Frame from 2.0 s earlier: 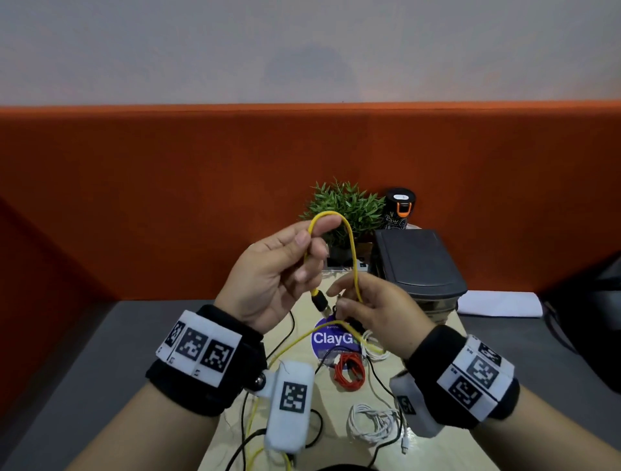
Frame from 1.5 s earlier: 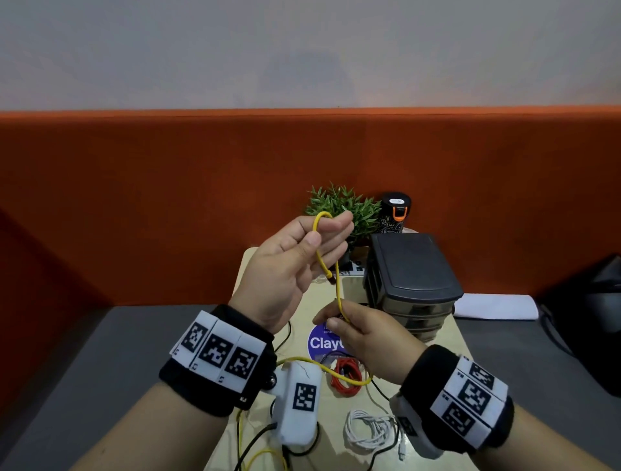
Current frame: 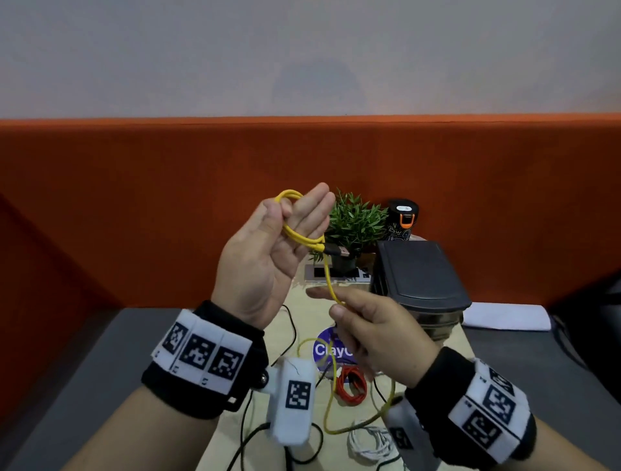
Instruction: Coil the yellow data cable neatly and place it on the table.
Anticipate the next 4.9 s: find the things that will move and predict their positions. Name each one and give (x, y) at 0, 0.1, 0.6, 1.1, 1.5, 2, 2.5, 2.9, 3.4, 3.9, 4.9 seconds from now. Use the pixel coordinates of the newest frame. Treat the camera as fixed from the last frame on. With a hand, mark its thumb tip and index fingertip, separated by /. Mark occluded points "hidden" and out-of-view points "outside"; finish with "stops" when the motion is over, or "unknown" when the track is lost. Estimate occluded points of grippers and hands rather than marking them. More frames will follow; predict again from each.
yellow data cable: (316, 245) (315, 249) (355, 266) (335, 250) (315, 254) (327, 285) (351, 265) (310, 244) (343, 285) (349, 289) (347, 283)
left hand: (274, 202)/(295, 217) (291, 209)/(309, 227) (341, 257)/(347, 283) (319, 231)/(336, 248) (306, 225)/(324, 239) (351, 294)/(324, 305) (333, 257)/(350, 273) (304, 231)/(324, 236) (364, 301)/(343, 304) (366, 302)/(350, 316) (348, 292)/(361, 306)
right hand: (333, 308)/(307, 294) (324, 308)/(300, 294) (353, 271)/(348, 264) (354, 268)/(338, 223) (316, 314)/(303, 283) (341, 314)/(329, 314) (352, 268)/(335, 265) (318, 324)/(299, 303) (359, 289)/(353, 291) (375, 270)/(370, 266) (352, 287)/(342, 283)

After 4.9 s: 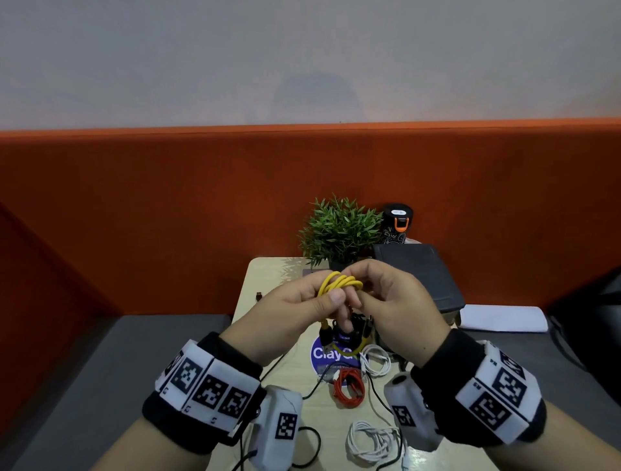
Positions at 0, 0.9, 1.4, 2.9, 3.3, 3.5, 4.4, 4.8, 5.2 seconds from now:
yellow data cable: (340, 284) (342, 293) (341, 298) (334, 286) (334, 286) (338, 286) (339, 288) (341, 282) (347, 287)
left hand: (341, 292)/(353, 305) (335, 271)/(337, 288) (336, 280)/(340, 283) (319, 268)/(311, 281) (327, 268)/(320, 282) (335, 271)/(335, 276) (333, 272)/(325, 276) (343, 281)/(338, 287) (341, 281)/(341, 287)
right hand: (346, 288)/(335, 284) (350, 292)/(343, 273) (346, 299)/(345, 273) (349, 296)/(358, 319) (355, 299)/(349, 307) (357, 296)/(342, 295) (339, 299)/(332, 302) (339, 295)/(331, 298) (351, 275)/(342, 297)

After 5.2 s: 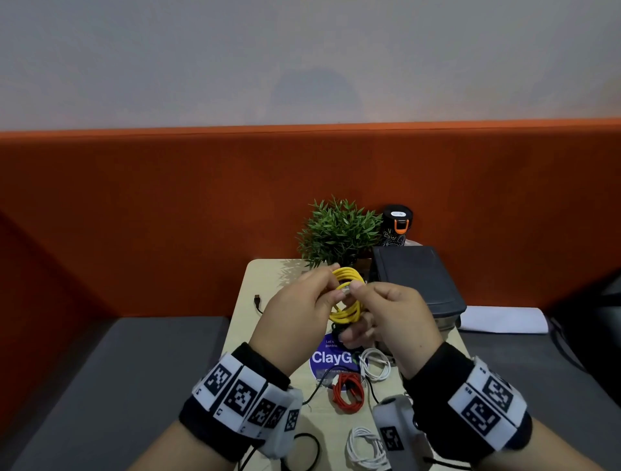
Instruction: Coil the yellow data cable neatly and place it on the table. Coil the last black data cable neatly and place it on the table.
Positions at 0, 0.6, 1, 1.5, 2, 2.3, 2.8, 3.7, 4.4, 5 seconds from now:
yellow data cable: (346, 293) (338, 277) (335, 282) (338, 287) (347, 291) (344, 295) (337, 301) (337, 322) (326, 347) (323, 340)
black data cable: (313, 395) (313, 395) (313, 395) (313, 395) (313, 395) (313, 395) (313, 395) (313, 395) (313, 395) (275, 334)
left hand: (340, 287)/(340, 293) (314, 269)/(322, 267) (309, 273)/(318, 262) (322, 279)/(332, 258) (333, 304)/(344, 286) (330, 310)/(336, 277) (319, 317)/(329, 281) (330, 288)/(330, 286) (281, 382)/(283, 368) (267, 357)/(284, 354)
right hand: (351, 281)/(341, 303) (351, 275)/(346, 290) (346, 284)/(346, 297) (350, 285)/(344, 292) (359, 279)/(355, 285) (357, 287)/(347, 294) (337, 307)/(328, 306) (344, 313)/(341, 308) (334, 348)/(338, 345) (334, 343)/(331, 343)

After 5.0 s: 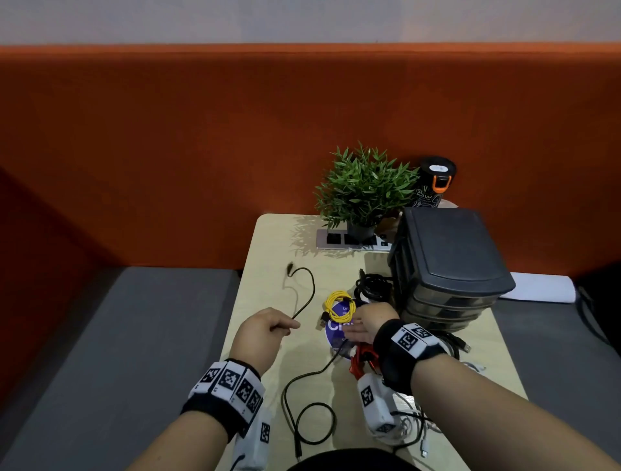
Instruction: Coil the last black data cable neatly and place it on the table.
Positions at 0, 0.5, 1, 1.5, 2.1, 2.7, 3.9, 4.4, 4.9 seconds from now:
black data cable: (294, 319) (365, 296) (458, 329) (472, 355) (473, 400) (454, 299) (506, 462) hidden hidden
left hand: (281, 327)/(300, 326) (345, 336)/(355, 336) (334, 282)/(354, 300) (387, 272)/(428, 237) (363, 304)/(410, 304) (386, 253)/(416, 234) (392, 287)/(407, 321) (379, 258)/(394, 252) (418, 304)/(432, 330)
right hand: (353, 313)/(350, 313) (363, 290)/(343, 289) (420, 263)/(412, 279) (364, 306)/(351, 317) (421, 285)/(430, 305) (356, 311)/(338, 303) (416, 288)/(423, 304) (343, 343)/(322, 329) (444, 271)/(449, 291)

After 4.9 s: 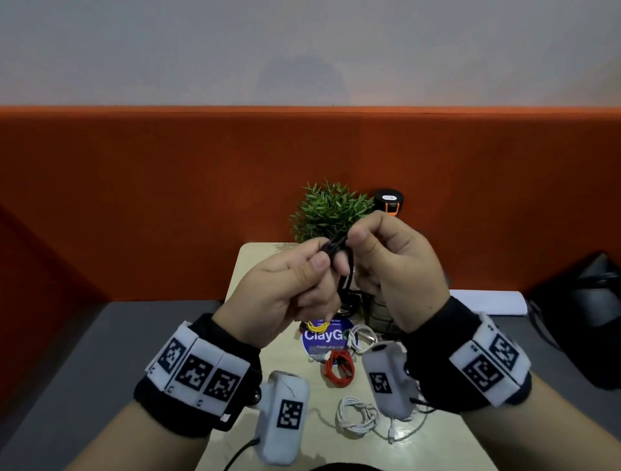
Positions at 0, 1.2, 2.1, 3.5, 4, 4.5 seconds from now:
black data cable: (338, 254) (340, 245) (348, 262) (336, 275) (339, 289) (342, 280)
left hand: (335, 250)/(349, 272) (320, 222)/(352, 247) (331, 245)/(361, 266) (324, 254)/(345, 295) (332, 256)/(363, 311) (335, 267)/(347, 290)
right hand: (350, 232)/(356, 246) (360, 232)/(338, 219) (365, 250)/(350, 241) (383, 251)/(365, 236) (370, 250)/(361, 255) (337, 286)/(335, 290)

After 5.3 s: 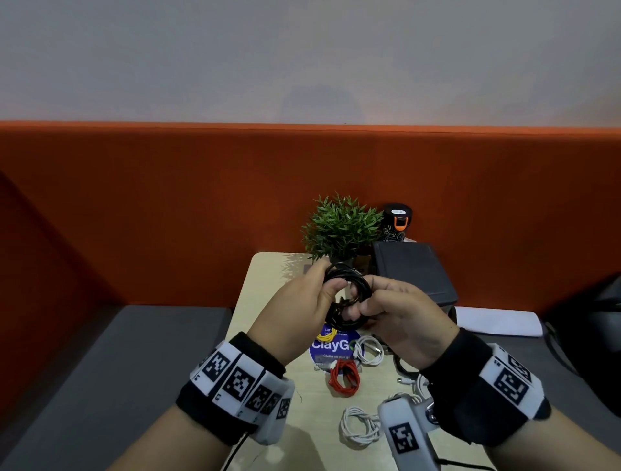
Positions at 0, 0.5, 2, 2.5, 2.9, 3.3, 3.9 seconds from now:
black data cable: (346, 295) (348, 305) (345, 302) (330, 283) (330, 281) (340, 282) (336, 274)
left hand: (345, 275)/(342, 272) (343, 277)/(346, 282) (347, 275)/(355, 264) (321, 255)/(334, 256) (334, 263)/(345, 248) (336, 270)/(349, 251) (326, 259)/(332, 252)
right hand: (361, 308)/(352, 297) (352, 291)/(346, 283) (347, 272)/(343, 280) (320, 283)/(322, 255) (332, 291)/(321, 254) (335, 301)/(324, 260) (331, 287)/(346, 265)

